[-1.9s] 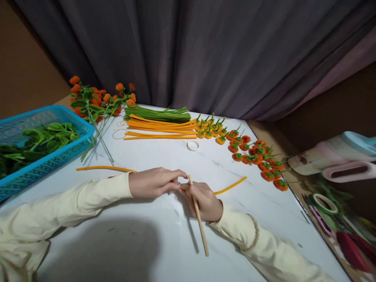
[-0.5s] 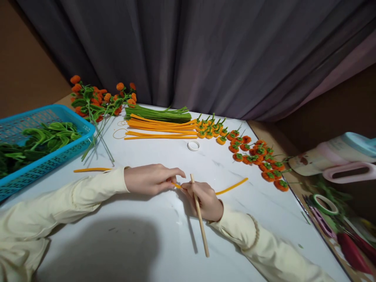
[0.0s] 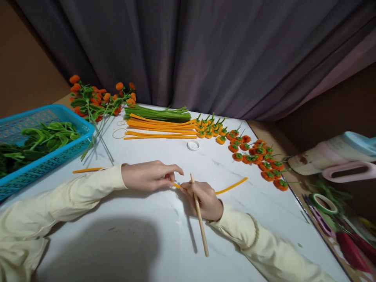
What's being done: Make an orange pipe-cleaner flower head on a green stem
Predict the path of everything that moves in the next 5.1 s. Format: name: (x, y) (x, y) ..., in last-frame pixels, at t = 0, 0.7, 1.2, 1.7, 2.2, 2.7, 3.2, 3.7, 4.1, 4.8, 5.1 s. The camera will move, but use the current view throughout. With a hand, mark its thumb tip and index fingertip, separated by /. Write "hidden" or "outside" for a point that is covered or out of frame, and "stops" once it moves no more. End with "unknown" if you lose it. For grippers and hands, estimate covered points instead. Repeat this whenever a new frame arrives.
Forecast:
left hand: (174, 184)/(185, 178) (175, 188)/(187, 182) (173, 191)/(187, 182) (171, 196)/(184, 176) (177, 196)/(183, 180) (171, 198)/(181, 181) (173, 196)/(182, 183) (171, 195)/(183, 182) (170, 193)/(181, 182) (167, 193)/(181, 183) (169, 194)/(181, 186)
right hand: (188, 193)/(191, 200) (187, 194)/(185, 197) (186, 196)/(182, 198) (187, 196)/(180, 195) (186, 198)/(179, 194) (186, 198)/(179, 196) stops

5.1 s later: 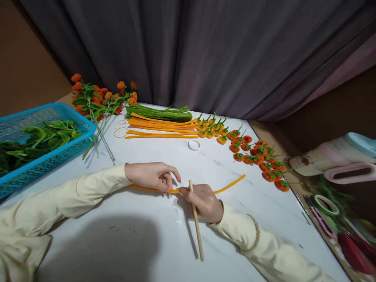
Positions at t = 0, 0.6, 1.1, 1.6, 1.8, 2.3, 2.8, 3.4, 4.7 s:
wooden stick: (196, 220) (197, 219) (196, 220) (197, 220) (196, 220) (196, 220) (196, 220) (197, 220) (218, 187)
left hand: (170, 193)/(181, 185) (176, 192)/(183, 183) (179, 197)/(184, 181) (177, 190)/(184, 187) (175, 193)/(184, 188) (176, 192)/(185, 184) (177, 189)/(184, 186) stops
right hand: (187, 198)/(180, 197) (189, 197)/(180, 196) (187, 201)/(180, 201) (189, 199)/(186, 206) (188, 200)/(186, 208) (187, 199)/(186, 208) (188, 200)/(188, 209) (189, 200)/(185, 203) (195, 168)/(185, 179)

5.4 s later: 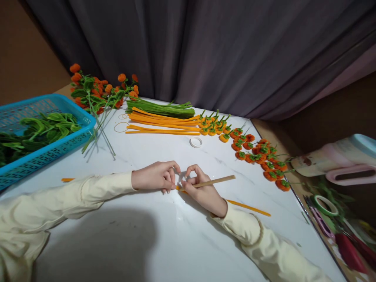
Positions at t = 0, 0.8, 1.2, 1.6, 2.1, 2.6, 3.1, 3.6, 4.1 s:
wooden stick: (208, 183) (200, 174) (191, 180) (201, 168) (193, 175) (205, 163) outside (197, 161) (162, 183)
long orange pipe cleaner: (177, 187) (176, 189) (175, 188) (176, 189) (174, 188) (173, 192) (201, 161) hidden (265, 32)
left hand: (180, 188)/(180, 176) (176, 189)/(180, 179) (174, 189)/(180, 179) (175, 190)/(180, 178) (173, 189)/(179, 180) (159, 188)/(167, 184) (147, 158)/(165, 150) unknown
right hand: (182, 184)/(187, 178) (180, 183)/(183, 182) (178, 188)/(176, 188) (180, 178)/(187, 173) (176, 186)/(178, 186) (183, 169)/(190, 169) (286, 231)/(264, 235) (214, 188)/(196, 148) (172, 176)/(174, 177)

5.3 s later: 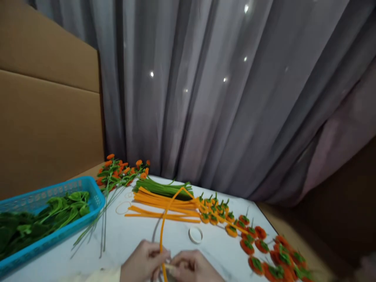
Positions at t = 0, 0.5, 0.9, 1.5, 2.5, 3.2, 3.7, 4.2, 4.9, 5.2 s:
wooden stick: (169, 268) (176, 269) (187, 277) (185, 281) (186, 278) (188, 276) (186, 275) (186, 273) outside outside
left hand: (173, 251)/(166, 266) (170, 257)/(166, 271) (168, 256)/(167, 267) (167, 258)/(165, 268) (168, 255)/(163, 265) (168, 258)/(162, 266) (167, 253)/(159, 266) (167, 257)/(165, 262) (170, 263)/(162, 274) outside
right hand: (170, 274)/(167, 274) (173, 279)/outside (176, 267)/(160, 276) (176, 272)/(158, 274) (176, 268)/(160, 273) (176, 268)/(161, 270) (177, 268)/(163, 269) (178, 266)/(164, 269) (187, 235)/(182, 234) (191, 206)/(196, 193)

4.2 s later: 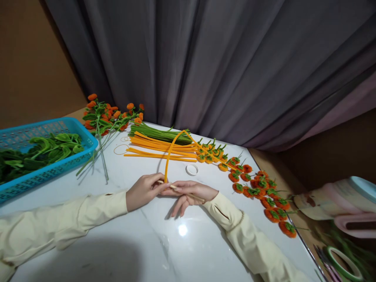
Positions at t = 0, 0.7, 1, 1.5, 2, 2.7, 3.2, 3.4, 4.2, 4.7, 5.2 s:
wooden stick: (184, 193) (189, 202) (185, 216) (182, 214) (185, 214) (192, 215) (191, 219) (192, 218) (196, 209) (196, 211) (195, 213)
long orange pipe cleaner: (184, 130) (181, 130) (180, 135) (210, 112) (245, 119) (193, 158) stops
left hand: (168, 184)/(166, 187) (171, 187)/(164, 194) (168, 201)/(166, 206) (167, 201)/(167, 205) (167, 199)/(167, 204) (173, 192)/(168, 197) (172, 195)/(168, 198) (172, 195)/(168, 200) (173, 198)/(168, 202) (174, 197)/(167, 200) (175, 194)/(167, 194)
right hand: (178, 189)/(166, 190) (186, 169)/(181, 169) (191, 148)/(196, 138) (224, 118)/(227, 121) unknown

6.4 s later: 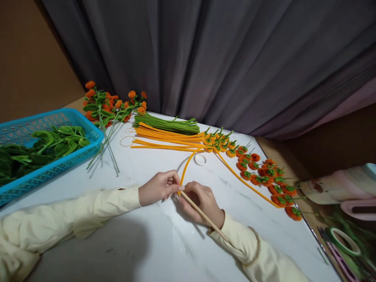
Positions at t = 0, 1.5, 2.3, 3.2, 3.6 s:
wooden stick: (202, 215) (198, 222) (198, 219) stops
right hand: (183, 199)/(185, 194) (184, 201)/(180, 202) (185, 197)/(182, 197) (185, 195)/(182, 192) (186, 193)/(179, 184)

